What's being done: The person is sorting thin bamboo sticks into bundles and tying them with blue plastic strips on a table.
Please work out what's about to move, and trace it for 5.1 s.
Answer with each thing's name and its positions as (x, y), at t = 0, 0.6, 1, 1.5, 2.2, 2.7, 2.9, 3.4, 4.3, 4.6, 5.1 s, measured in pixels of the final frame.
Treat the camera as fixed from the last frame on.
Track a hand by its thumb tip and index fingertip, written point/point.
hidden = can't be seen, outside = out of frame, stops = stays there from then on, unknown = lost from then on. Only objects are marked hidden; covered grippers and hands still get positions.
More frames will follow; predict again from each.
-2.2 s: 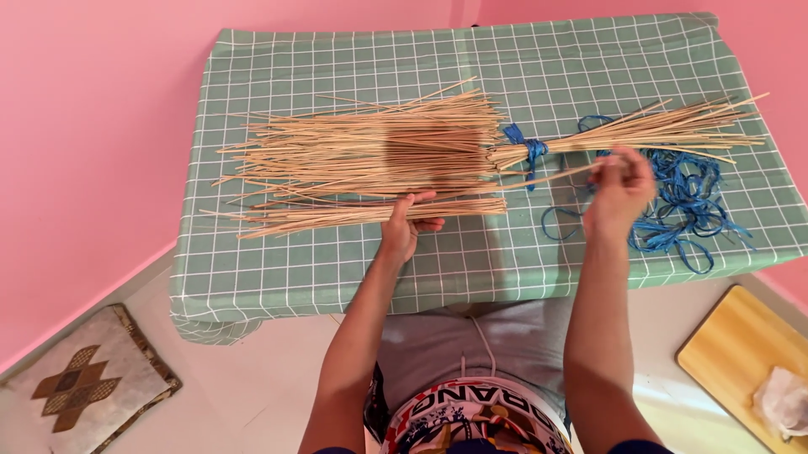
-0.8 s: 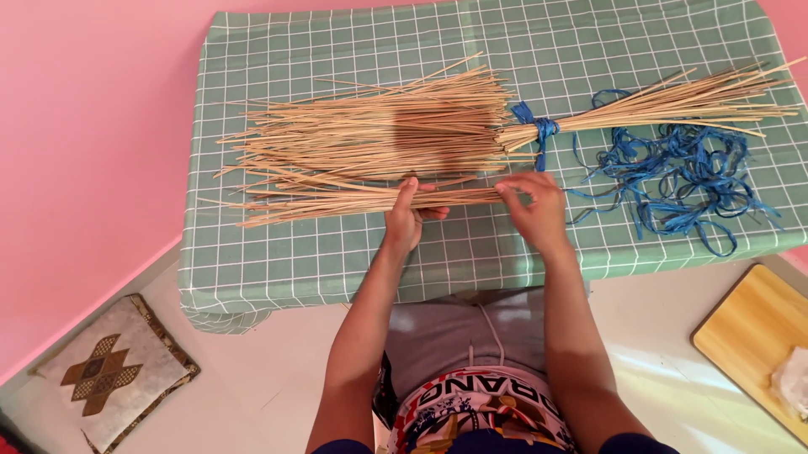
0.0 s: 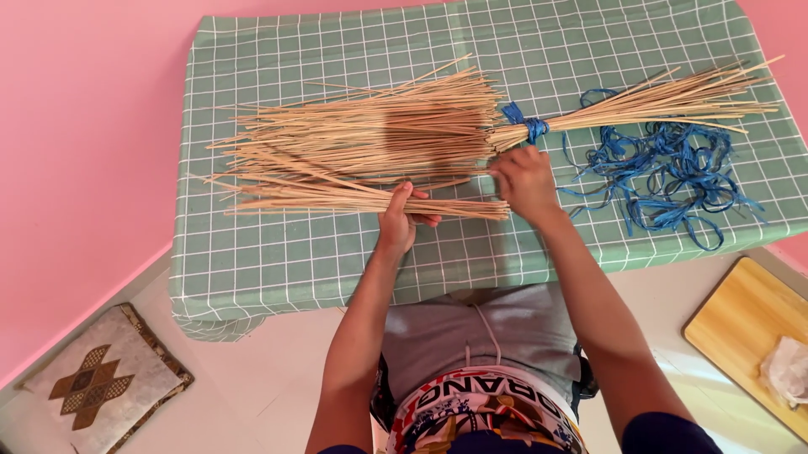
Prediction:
few thin bamboo sticks: hidden hidden hidden hidden hidden (418, 133) (398, 136) hidden hidden hidden hidden
left hand: (406, 185)/(421, 196) (405, 180)/(424, 191) (398, 178)/(422, 190) (402, 180)/(425, 188) (406, 185)/(426, 192) (408, 186)/(428, 173) (412, 189)/(419, 163) (405, 179)/(424, 179) (402, 180)/(421, 179) (409, 180)/(421, 175) (409, 182)/(422, 184)
right hand: (489, 168)/(491, 171) (539, 172)/(541, 171) (503, 184)/(501, 182) (495, 188)/(496, 174) (481, 165)/(481, 164) (555, 142)/(555, 144) (531, 158)/(530, 157) (503, 175)/(500, 164) (513, 183)/(513, 168) (501, 188)/(504, 171) (511, 172)/(503, 159)

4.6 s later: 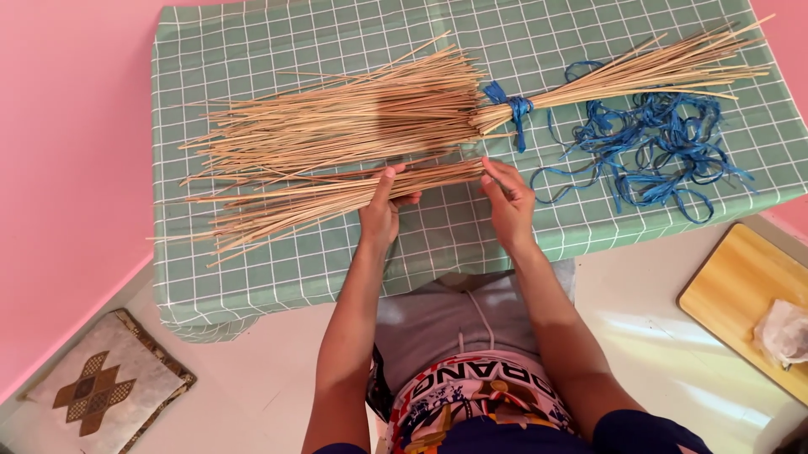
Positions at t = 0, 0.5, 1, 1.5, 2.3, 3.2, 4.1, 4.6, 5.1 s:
untied bundle of bamboo sticks: (347, 195) (346, 195) (342, 195) (340, 197) (340, 199) (337, 196) (337, 198) (332, 197) (328, 207)
left hand: (388, 173)/(401, 167) (388, 175)/(403, 176) (387, 178)/(402, 182) (387, 177)/(401, 177) (386, 176)/(399, 175) (373, 176)/(389, 180) (391, 176)/(392, 154) (376, 171)/(388, 166) (397, 178)/(406, 182)
right hand: (482, 176)/(484, 158) (492, 158)/(483, 146) (449, 148)/(453, 144) (494, 133)/(491, 133) (451, 178)/(446, 175) (461, 187)/(451, 162) (474, 174)/(472, 172) (469, 162)/(462, 145) (440, 162)/(458, 192)

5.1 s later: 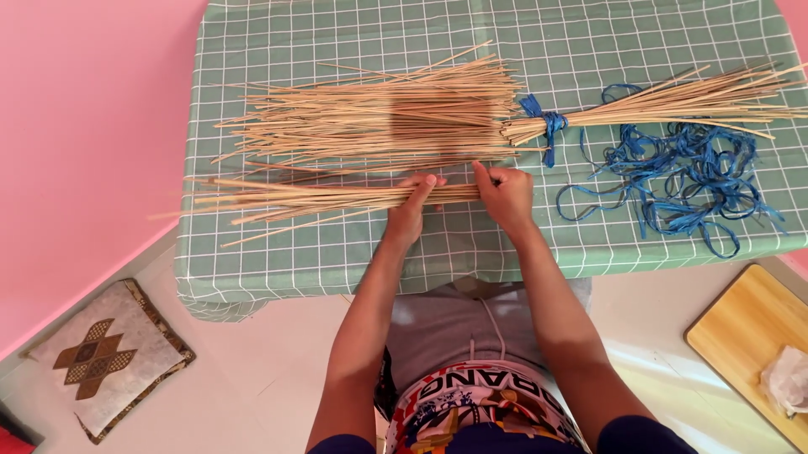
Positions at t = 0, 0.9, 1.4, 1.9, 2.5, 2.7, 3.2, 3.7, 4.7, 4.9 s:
left hand: (430, 176)/(437, 181) (364, 169)/(397, 199) (378, 169)/(426, 176) (402, 167)/(426, 159) (394, 165)/(423, 179) (395, 165)/(422, 182) (395, 166)/(420, 184) (403, 167)/(421, 151) (395, 167)/(417, 184) (396, 167)/(419, 181)
right hand: (474, 166)/(489, 197) (474, 159)/(477, 149) (510, 146)/(506, 151) (466, 180)/(463, 177) (506, 167)/(496, 155) (488, 163)/(486, 155) (479, 165)/(481, 169) (468, 184)/(462, 182) (491, 162)/(492, 160) (501, 154)/(503, 157)

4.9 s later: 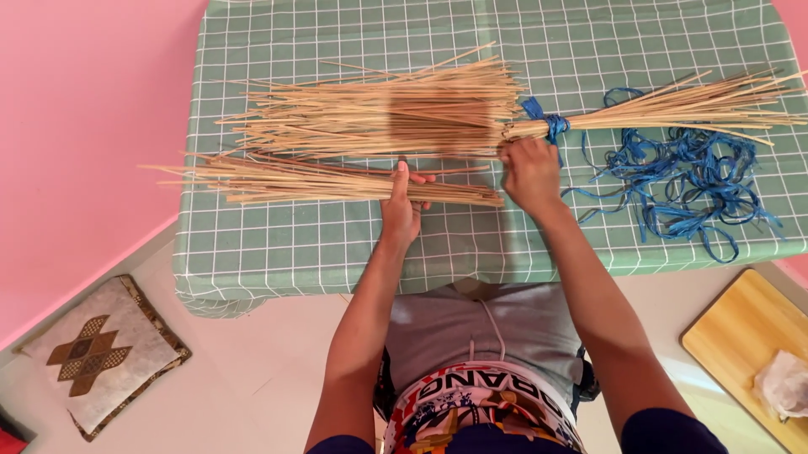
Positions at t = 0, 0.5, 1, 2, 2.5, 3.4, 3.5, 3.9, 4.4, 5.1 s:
left hand: (396, 165)/(419, 180) (406, 166)/(417, 150) (397, 162)/(422, 176) (393, 164)/(415, 182) (403, 167)/(409, 147) (397, 165)/(419, 166) (400, 164)/(420, 166) (402, 165)/(423, 175) (398, 163)/(417, 176) (389, 163)/(409, 189)
right hand: (501, 154)/(503, 158) (517, 168)/(513, 171) (476, 188)/(474, 180) (493, 159)/(488, 162) (479, 178)/(471, 180) (509, 174)/(512, 156) (485, 180)/(492, 158) (451, 186)/(451, 180) (458, 183)/(459, 182) (448, 204)/(458, 192)

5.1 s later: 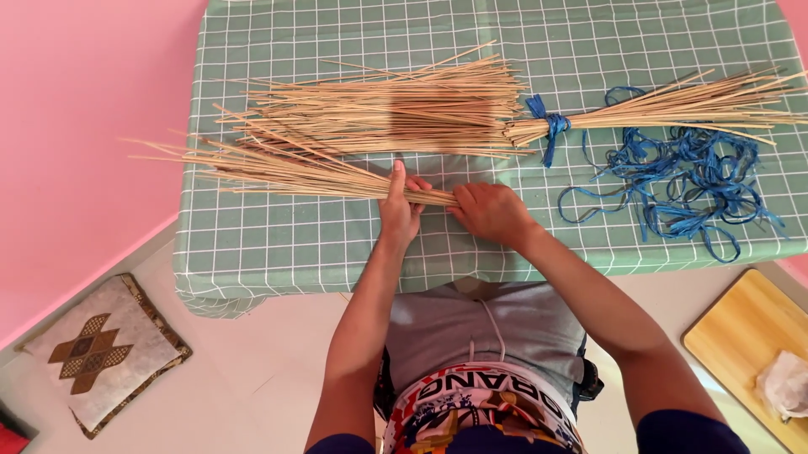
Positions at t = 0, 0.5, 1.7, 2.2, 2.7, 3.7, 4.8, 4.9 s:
untied bundle of bamboo sticks: (346, 182) (347, 188) (363, 192) (363, 189) stops
left hand: (391, 163)/(411, 189) (390, 165)/(414, 186) (414, 178)/(437, 179) (413, 178)/(437, 181) (414, 178)/(437, 181) (422, 172)/(434, 161) (417, 174)/(431, 183) (416, 173)/(430, 182)
right hand: (450, 205)/(461, 193) (455, 195)/(452, 190) (471, 182)/(465, 167) (485, 156)/(489, 153) (484, 157)/(493, 153) (465, 179)/(460, 177) (508, 162)/(503, 154) (511, 161)/(506, 156)

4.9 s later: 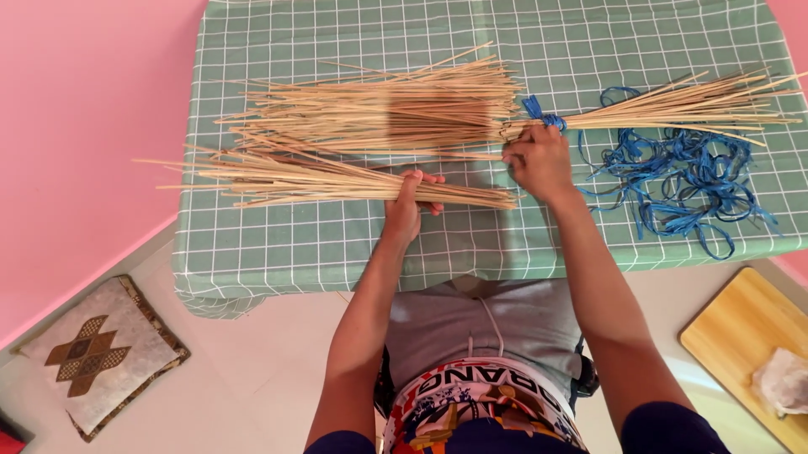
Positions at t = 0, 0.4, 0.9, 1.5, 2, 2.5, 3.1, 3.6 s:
left hand: (416, 172)/(429, 181) (416, 170)/(431, 178) (412, 165)/(421, 149) (414, 170)/(426, 182) (409, 168)/(426, 164) (408, 166)/(421, 154) (406, 165)/(421, 173) (407, 167)/(421, 177)
right hand: (510, 159)/(504, 155) (512, 160)/(512, 158) (495, 179)/(491, 179) (506, 180)/(494, 174) (526, 158)/(522, 157) (504, 183)/(490, 182) (484, 194)/(493, 174) (474, 205)/(490, 175)

